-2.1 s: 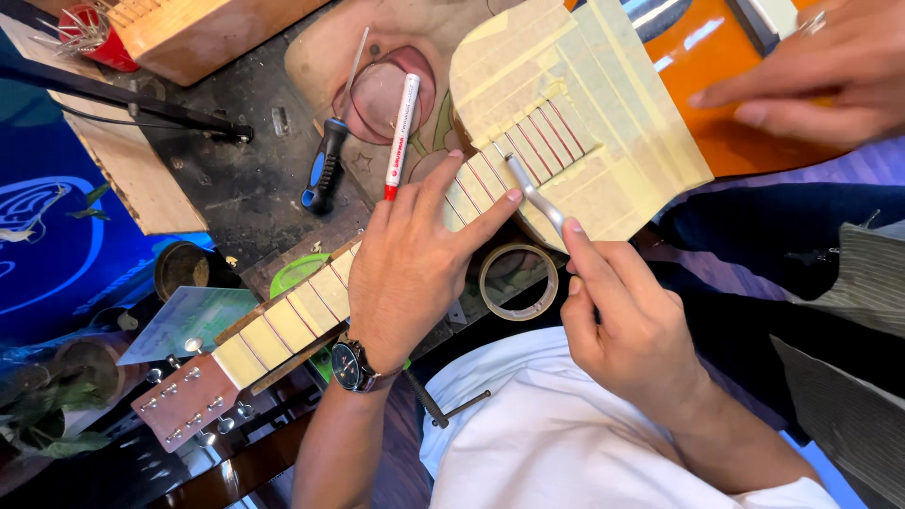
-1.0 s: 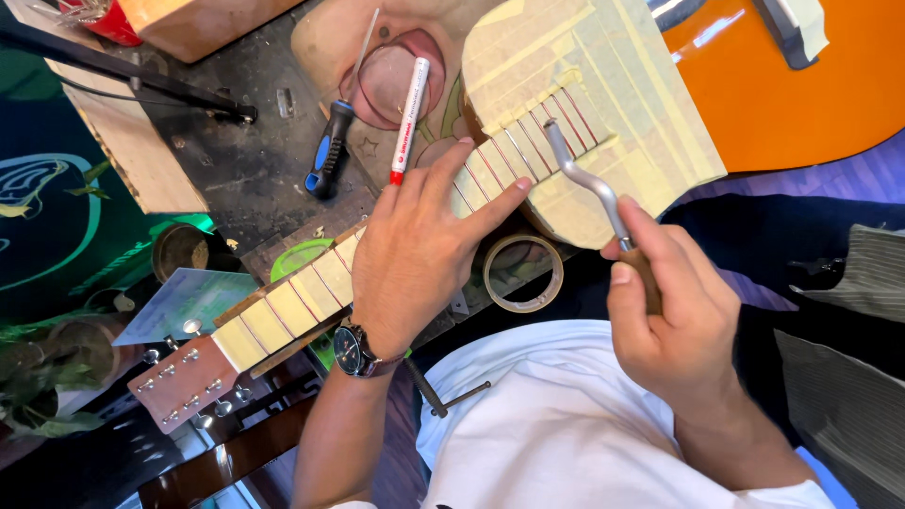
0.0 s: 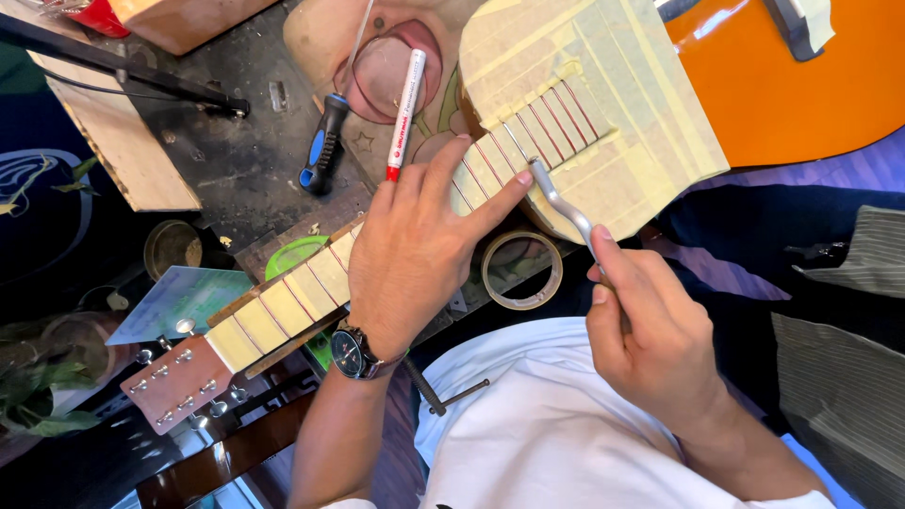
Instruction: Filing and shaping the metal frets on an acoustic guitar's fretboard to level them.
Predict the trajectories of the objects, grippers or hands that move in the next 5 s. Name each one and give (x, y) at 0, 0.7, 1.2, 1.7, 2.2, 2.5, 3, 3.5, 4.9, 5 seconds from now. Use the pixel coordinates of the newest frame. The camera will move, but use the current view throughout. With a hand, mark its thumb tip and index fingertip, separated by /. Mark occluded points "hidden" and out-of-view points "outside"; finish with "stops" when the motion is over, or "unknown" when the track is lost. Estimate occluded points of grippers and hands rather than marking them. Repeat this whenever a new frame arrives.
offset silver fret file with wooden handle: (591, 239) (590, 232) (587, 225) (579, 222) (575, 216) (585, 229) (585, 228) (570, 197) (607, 237) (606, 235)
left hand: (463, 210)/(530, 171) (465, 213)/(530, 172) (470, 206)/(524, 159) (471, 208)/(521, 161) (473, 211)/(520, 163) (474, 211)/(524, 161) (469, 214)/(529, 172) (469, 210)/(531, 173) (491, 123)/(532, 112) (488, 115)/(532, 108)
right hand: (611, 283)/(599, 234) (611, 279)/(599, 226) (613, 272)/(597, 218) (605, 270)/(586, 213) (597, 265)/(581, 205) (607, 280)/(594, 221) (609, 278)/(596, 223) (590, 244)/(576, 187) (628, 277)/(613, 223) (629, 274)/(613, 222)

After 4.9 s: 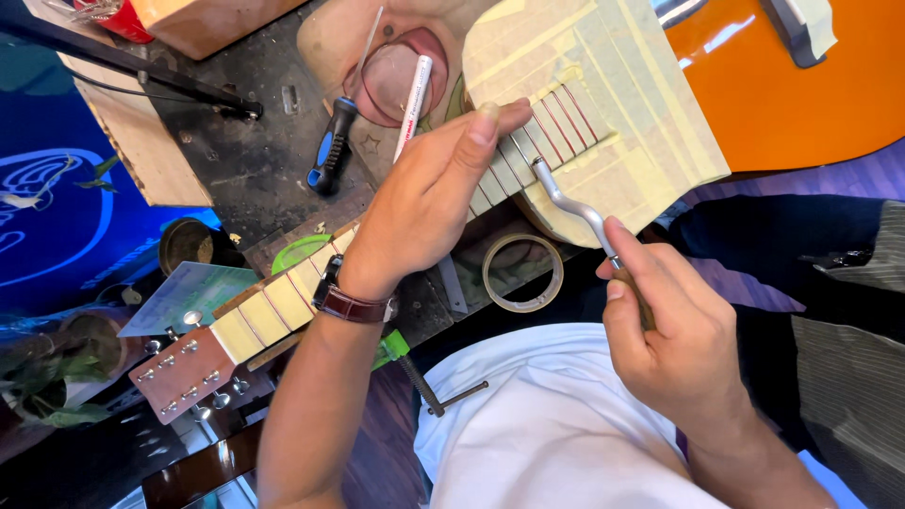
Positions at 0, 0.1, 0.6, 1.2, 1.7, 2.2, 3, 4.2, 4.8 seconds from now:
offset silver fret file with wooden handle: (604, 238) (602, 236) (606, 241) (578, 224) (559, 189) (573, 211) (607, 220) (582, 195) (603, 172)
left hand: (486, 121)/(530, 114) (483, 113)/(530, 109) (487, 212)/(520, 169) (478, 213)/(521, 167) (477, 212)/(514, 162) (475, 214)/(515, 163) (488, 208)/(530, 153) (485, 208)/(521, 144) (487, 205)/(520, 148)
right hand: (624, 278)/(610, 224) (626, 276)/(610, 223) (626, 279)/(614, 225) (594, 270)/(582, 214) (582, 238)/(561, 178) (594, 256)/(576, 199) (632, 258)/(615, 203) (605, 246)/(586, 184) (626, 214)/(608, 155)

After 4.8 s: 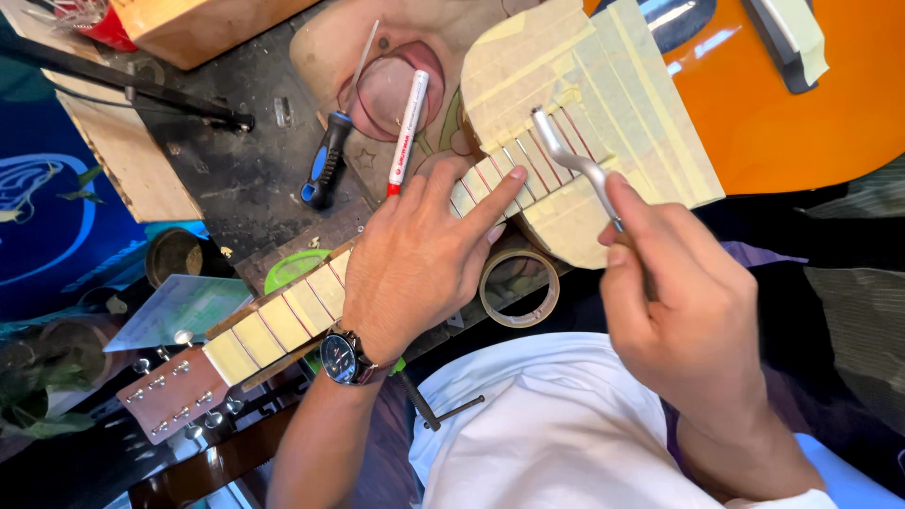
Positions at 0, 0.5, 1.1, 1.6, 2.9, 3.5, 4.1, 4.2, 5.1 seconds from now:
offset silver fret file with wooden handle: (607, 199) (601, 244) (560, 193) (582, 218) (632, 232) (593, 229) (625, 225) (625, 238) (554, 287)
left hand: (488, 227)/(521, 171) (485, 227)/(529, 167) (490, 224)/(523, 168) (487, 227)/(524, 168) (538, 220)/(524, 128) (514, 227)/(525, 174) (462, 225)/(422, 162) (421, 229)/(387, 178) (422, 278)/(398, 220)
right hand: (630, 241)/(612, 183) (624, 288)/(610, 233) (583, 238)/(559, 175) (607, 266)/(587, 208) (651, 275)/(641, 216) (616, 268)/(596, 213) (645, 270)/(636, 211) (645, 279)/(631, 224) (577, 332)/(561, 276)

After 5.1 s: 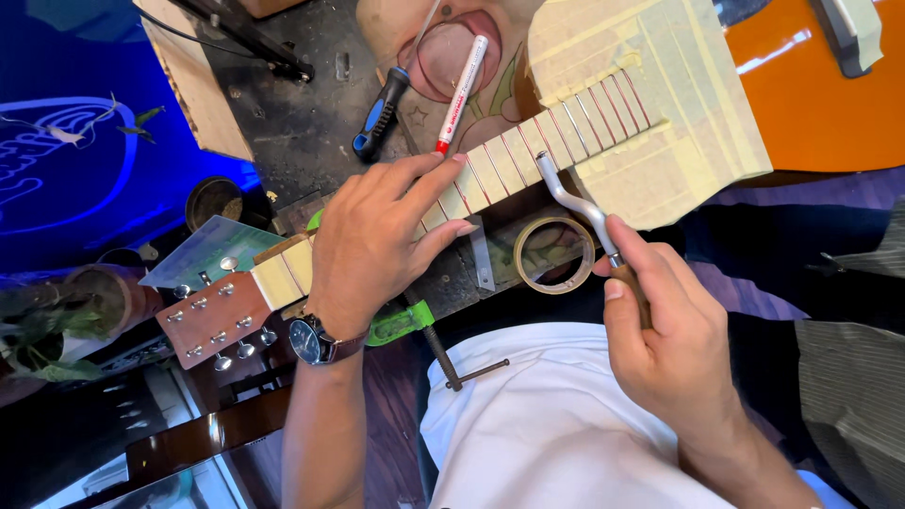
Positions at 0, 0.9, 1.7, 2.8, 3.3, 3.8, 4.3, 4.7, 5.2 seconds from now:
offset silver fret file with wooden handle: (604, 235) (619, 241) (590, 248) (598, 282) (501, 67) (487, 30) (498, 31) stops
straight file with blue and black handle: (399, 76) (399, 76) (399, 76) (399, 76) (395, 74) (387, 72) (524, 79) (578, 263) (562, 269)
left hand: (470, 223)/(456, 161) (467, 216)/(488, 177) (454, 216)/(506, 178) (447, 222)/(508, 174) (395, 128)/(370, 123) (368, 121)/(362, 100) (523, 201)/(479, 189) (483, 222)/(503, 170) (474, 216)/(522, 177)
right hand: (622, 281)/(612, 224) (633, 283)/(631, 227) (605, 289)/(603, 234) (607, 326)/(612, 273) (511, 98)/(493, 62) (491, 43)/(473, 28) (522, 139)/(516, 64) (576, 320)/(594, 244) (575, 307)/(569, 253)

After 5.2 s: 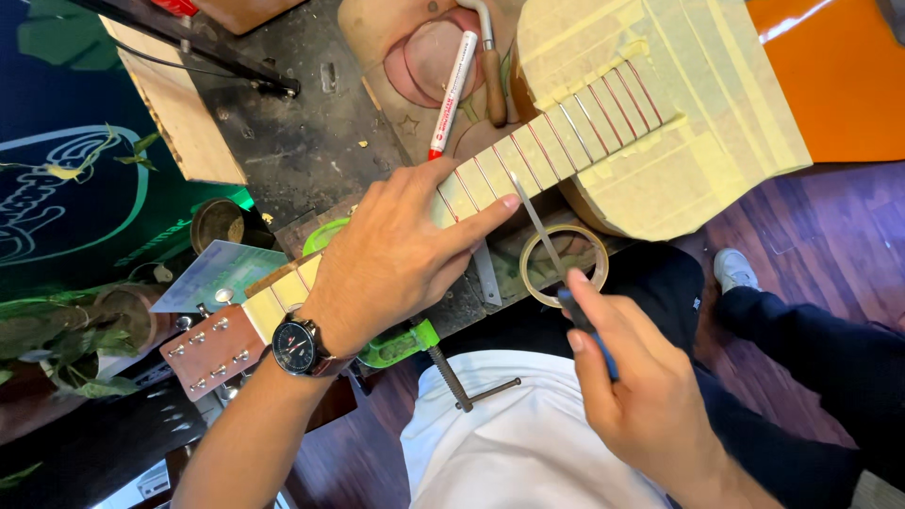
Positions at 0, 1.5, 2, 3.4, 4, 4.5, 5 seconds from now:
straight file with blue and black handle: (568, 291) (552, 265) (562, 280) (576, 252) (576, 301) (571, 290) (564, 279)
left hand: (470, 239)/(517, 198) (465, 243)/(515, 193) (464, 238)/(513, 191) (472, 237)/(494, 188) (474, 236)/(511, 202) (476, 233)/(506, 186) (473, 235)/(507, 187)
right hand: (583, 335)/(573, 278) (567, 313)/(562, 253) (577, 325)/(572, 267) (587, 295)/(582, 237) (601, 348)/(587, 282) (596, 332)/(569, 280) (582, 323)/(566, 267)

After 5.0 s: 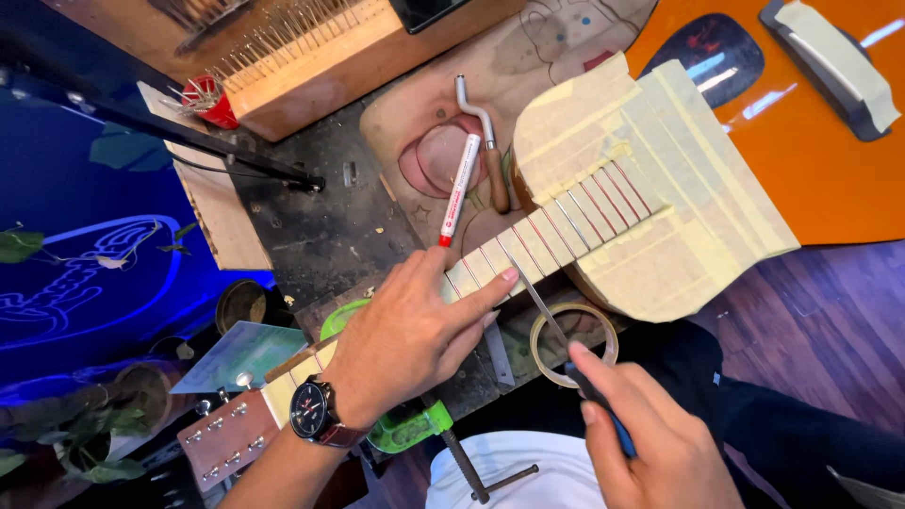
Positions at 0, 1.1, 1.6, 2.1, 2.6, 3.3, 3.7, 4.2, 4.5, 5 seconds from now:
straight file with blue and black handle: (573, 363) (575, 332) (585, 378) (556, 337) (584, 383) (537, 312) (544, 318) (548, 315) (583, 373) (570, 349)
left hand: (485, 316)/(514, 272) (484, 315)/(524, 284) (481, 317)/(527, 284) (480, 317)/(522, 283) (478, 316)/(521, 283) (485, 317)/(521, 282) (487, 318)/(520, 284) (482, 317)/(524, 288) (485, 317)/(512, 292) (485, 317)/(518, 280)
right hand: (595, 404)/(576, 347) (599, 373)/(587, 319) (606, 418)/(593, 365) (573, 376)/(560, 323) (609, 431)/(593, 368) (553, 354)/(544, 294) (563, 359)/(553, 299) (570, 356)/(560, 297) (605, 417)/(589, 366) (585, 403)/(567, 351)

